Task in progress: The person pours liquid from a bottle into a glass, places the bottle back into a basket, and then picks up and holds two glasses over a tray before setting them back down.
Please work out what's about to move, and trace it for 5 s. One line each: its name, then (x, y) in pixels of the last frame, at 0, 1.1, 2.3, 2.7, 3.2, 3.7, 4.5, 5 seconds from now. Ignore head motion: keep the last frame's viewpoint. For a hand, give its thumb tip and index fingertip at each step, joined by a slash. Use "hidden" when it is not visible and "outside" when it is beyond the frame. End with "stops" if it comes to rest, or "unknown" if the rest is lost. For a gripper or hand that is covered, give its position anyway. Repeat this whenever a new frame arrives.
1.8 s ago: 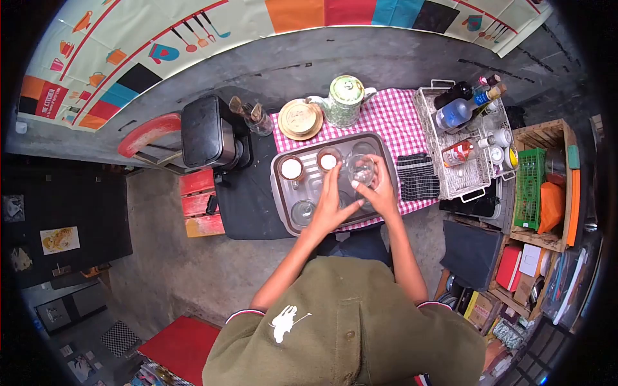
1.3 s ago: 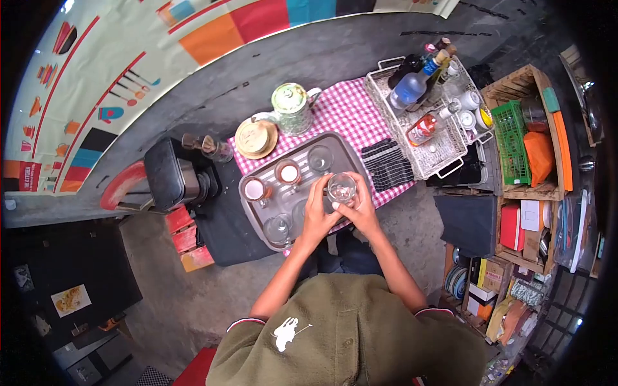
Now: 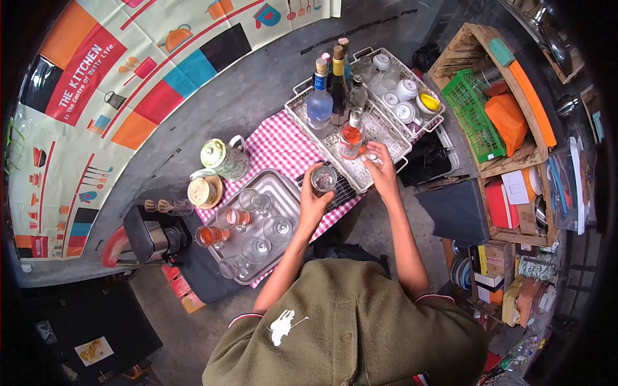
clear drinking glass: (323, 179) (337, 144) (336, 143) (332, 146) (336, 144) (352, 141) (361, 149) (364, 152)
red-labelled bottle of pink drink: (351, 137) (350, 136) (349, 139) (352, 139) (378, 135) (400, 151) (398, 176) (401, 178)
left hand: (333, 193)/(322, 165) (349, 155)/(333, 133) (347, 154)/(330, 132) (350, 152)/(329, 135) (353, 151)/(333, 132) (366, 150)/(348, 128) (373, 159)/(358, 136) (373, 164)/(361, 139)
right hand: (361, 158)/(370, 143) (342, 126)/(349, 121) (343, 130)/(342, 124) (346, 124)/(347, 122) (369, 123)/(371, 120) (384, 137)/(390, 135) (381, 167)/(385, 161) (384, 170)/(387, 164)

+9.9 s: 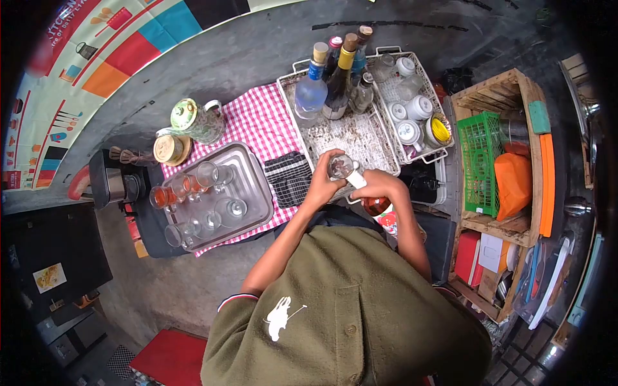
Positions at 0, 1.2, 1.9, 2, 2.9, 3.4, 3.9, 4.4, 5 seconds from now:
clear drinking glass: (340, 167) (339, 167) (339, 166) (339, 166) (339, 164) (337, 160) (325, 154) (311, 152) (302, 158)
red-labelled bottle of pink drink: hidden (375, 200) (376, 199) (375, 199) (376, 198) (377, 196) (389, 181) (359, 142) (333, 138)
left hand: (344, 183)/(342, 155) (344, 182)/(342, 154) (343, 181)/(342, 152) (343, 181)/(342, 153) (344, 178)/(341, 149) (348, 175)/(342, 145) (342, 166)/(328, 137) (329, 167)/(312, 136) (320, 168)/(300, 140)

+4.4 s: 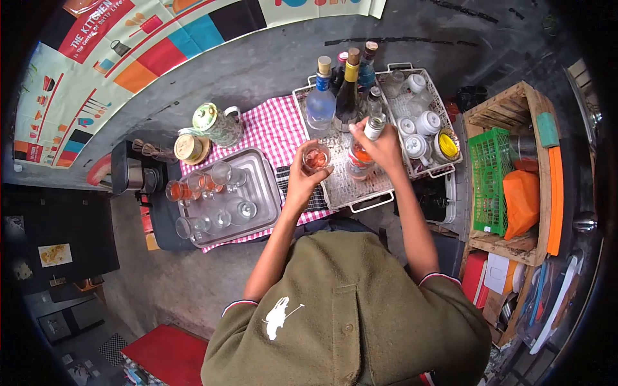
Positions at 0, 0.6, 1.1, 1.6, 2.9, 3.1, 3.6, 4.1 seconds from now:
clear drinking glass: (316, 157) (307, 163) (309, 164) (302, 167) (189, 221) (189, 225) (197, 224) (203, 214)
red-labelled bottle of pink drink: (364, 152) (341, 148) stops
left hand: (331, 171)/(317, 142) (323, 173)/(306, 146) (323, 174)/(309, 147) (316, 178)/(302, 150) (194, 235)/(189, 202) (193, 240)/(189, 207) (198, 243)/(195, 204) (189, 212)/(180, 195)
right hand: (351, 129)/(359, 132) (325, 135)/(331, 135) (324, 141)/(331, 132) (344, 163)/(362, 143) (194, 231)/(193, 209) (193, 236)/(192, 213) (195, 233)/(198, 212) (198, 224)/(205, 200)

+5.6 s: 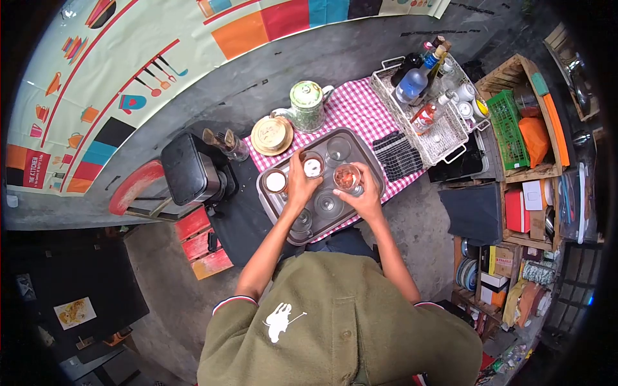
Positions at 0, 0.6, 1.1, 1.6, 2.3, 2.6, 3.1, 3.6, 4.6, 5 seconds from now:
clear drinking glass: (348, 178) (342, 176) (333, 184) (332, 189) (330, 197) (326, 202) stops
glass of amber-red drink: (312, 166) (303, 168) (302, 181) (309, 191) (312, 196) (311, 198) stops
left hand: (320, 177)/(303, 149) (317, 181)/(293, 150) (317, 199)/(295, 163) (323, 212)/(304, 170) (326, 216)/(308, 176) (326, 217)/(309, 180) (327, 219)/(310, 183) stops
right hand: (335, 192)/(351, 165) (328, 194)/(345, 159) (318, 207)/(336, 165) (318, 209)/(335, 171) (319, 214)/(335, 180) (315, 218)/(331, 183) (314, 221)/(328, 189) stops

